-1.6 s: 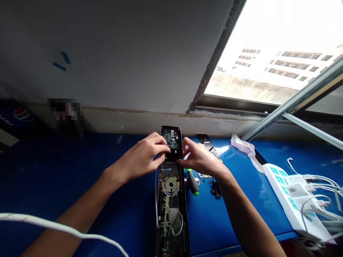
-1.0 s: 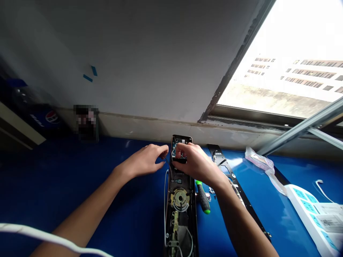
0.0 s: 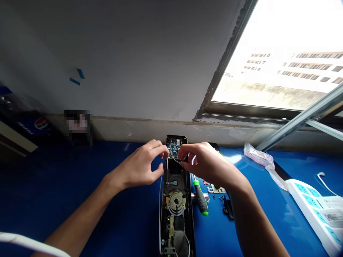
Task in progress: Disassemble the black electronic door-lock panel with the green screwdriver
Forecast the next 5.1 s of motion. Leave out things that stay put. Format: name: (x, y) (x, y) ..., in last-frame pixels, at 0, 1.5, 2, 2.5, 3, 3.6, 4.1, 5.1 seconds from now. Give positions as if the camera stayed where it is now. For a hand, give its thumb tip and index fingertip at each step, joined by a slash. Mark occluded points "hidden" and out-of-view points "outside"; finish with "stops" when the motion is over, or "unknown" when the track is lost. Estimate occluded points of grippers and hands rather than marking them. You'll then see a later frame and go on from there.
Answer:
left hand: (162, 164)/(168, 161) (164, 163)/(160, 158) (166, 160)/(163, 158) (163, 157)/(162, 151) (163, 160)/(163, 153) stops
right hand: (185, 162)/(183, 164) (179, 162)/(172, 164) (171, 159)/(167, 161) (170, 158)/(169, 164) (171, 158)/(167, 161) (170, 158)/(166, 161) (171, 158)/(168, 165) (171, 158)/(168, 164)

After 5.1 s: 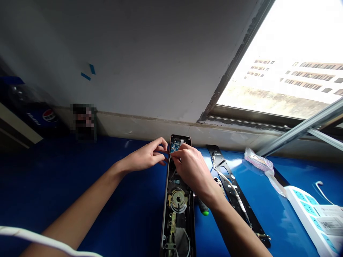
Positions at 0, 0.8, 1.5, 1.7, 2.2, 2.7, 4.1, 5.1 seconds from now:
left hand: (166, 157)/(165, 152) (171, 164)/(167, 152) (174, 184)/(174, 162) (174, 205)/(175, 171) (172, 223)/(167, 187) (173, 223)/(168, 189) (174, 143)/(175, 140) (173, 158)/(175, 137)
right hand: (175, 157)/(172, 163) (175, 158)/(171, 163) (181, 173)/(174, 172) (183, 212)/(182, 213) outside outside (182, 163)/(176, 158) (177, 152)/(171, 153)

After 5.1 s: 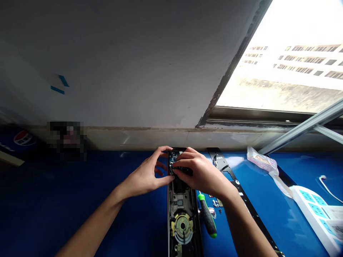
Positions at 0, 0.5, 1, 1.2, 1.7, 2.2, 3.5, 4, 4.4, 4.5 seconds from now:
right hand: (177, 170)/(171, 172) (180, 171)/(173, 175) (180, 170)/(176, 174) (178, 167)/(175, 169) (176, 165)/(175, 167) (175, 165)/(176, 169) (176, 163)/(174, 166) (176, 164)/(175, 162) (195, 182)/(195, 182) (194, 182)/(194, 184)

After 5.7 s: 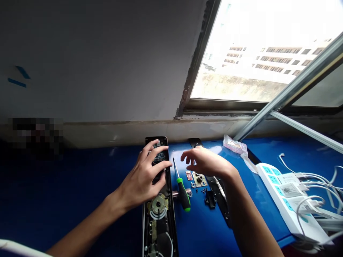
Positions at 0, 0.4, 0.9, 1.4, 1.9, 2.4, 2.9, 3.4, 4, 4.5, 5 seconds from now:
small red circuit board: (189, 176) (191, 173) (187, 159) (164, 173) (156, 173) (156, 173) (155, 172) (155, 173) (156, 174) stops
left hand: (163, 170)/(172, 166) (180, 187)/(186, 183) (170, 174)/(175, 167) (152, 162)/(155, 162) (149, 160)/(154, 158) (150, 163)/(155, 163) (155, 163)/(158, 166) (153, 173)/(151, 155) (156, 174)/(150, 155) (154, 173)/(150, 157) (156, 174)/(158, 171)
right hand: (188, 167)/(181, 163) (186, 175)/(185, 167) (183, 162)/(185, 159) (166, 174)/(166, 172) (159, 171)/(163, 172) (158, 174)/(156, 165) (158, 169)/(164, 158) (160, 168)/(164, 163) (161, 167)/(161, 166) (163, 168)/(162, 168) (165, 172)/(158, 174)

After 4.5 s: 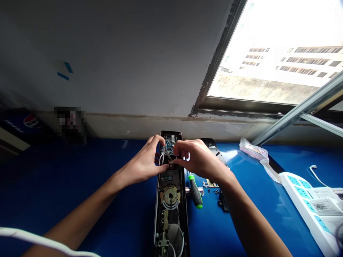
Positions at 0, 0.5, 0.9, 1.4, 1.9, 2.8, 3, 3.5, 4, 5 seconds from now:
green and black screwdriver: (194, 188) (194, 188) (194, 188) (194, 188) (194, 188) (194, 188) (194, 188) (194, 188) (194, 188) (215, 158)
small red circuit board: (171, 164) (172, 165) (172, 164) (177, 170) (177, 170) hidden hidden hidden hidden hidden
black plastic bracket: (222, 201) (222, 201) (222, 201) (222, 201) (223, 200) (174, 163) (169, 162) (168, 164) (172, 166) hidden
left hand: (168, 164)/(165, 148) (170, 165)/(172, 163) (170, 164)/(172, 163) (173, 163)/(173, 157) (219, 196)/(222, 195) (166, 165)/(165, 165) (162, 166)/(161, 166) (161, 169)/(159, 171) (169, 167)/(165, 170) (196, 200)/(186, 198)
right hand: (177, 161)/(176, 160) (179, 165)/(171, 166) (178, 164)/(172, 166) (192, 162)/(186, 163) (225, 189)/(228, 189) (177, 168)/(181, 169) (170, 167)/(174, 168) (168, 170)/(175, 176) (184, 168)/(194, 175) (215, 161)/(215, 160)

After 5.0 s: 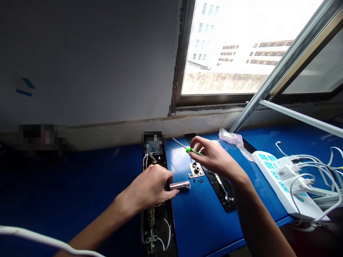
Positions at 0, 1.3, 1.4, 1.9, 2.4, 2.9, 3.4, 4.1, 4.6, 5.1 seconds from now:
green and black screwdriver: (191, 151) (197, 148) (197, 150) (197, 142) (181, 137) (175, 135) (169, 137) (171, 137) (172, 136) (178, 129)
left hand: (178, 191)/(170, 192) (192, 193)/(189, 183) (192, 193)/(188, 182) (178, 176)/(182, 171) (158, 177)/(161, 167) (157, 166)/(157, 167) (154, 166)/(156, 166) (156, 167)/(149, 171) (155, 164)/(150, 169) (154, 163)/(151, 163)
right hand: (191, 153)/(191, 152) (194, 150)/(191, 144) (194, 151)/(191, 145) (194, 145)/(185, 131) (182, 138)/(183, 107) (179, 134)/(180, 107) (175, 137)/(176, 112) (176, 135)/(179, 110) (177, 131)/(182, 109) (179, 117)/(191, 111)

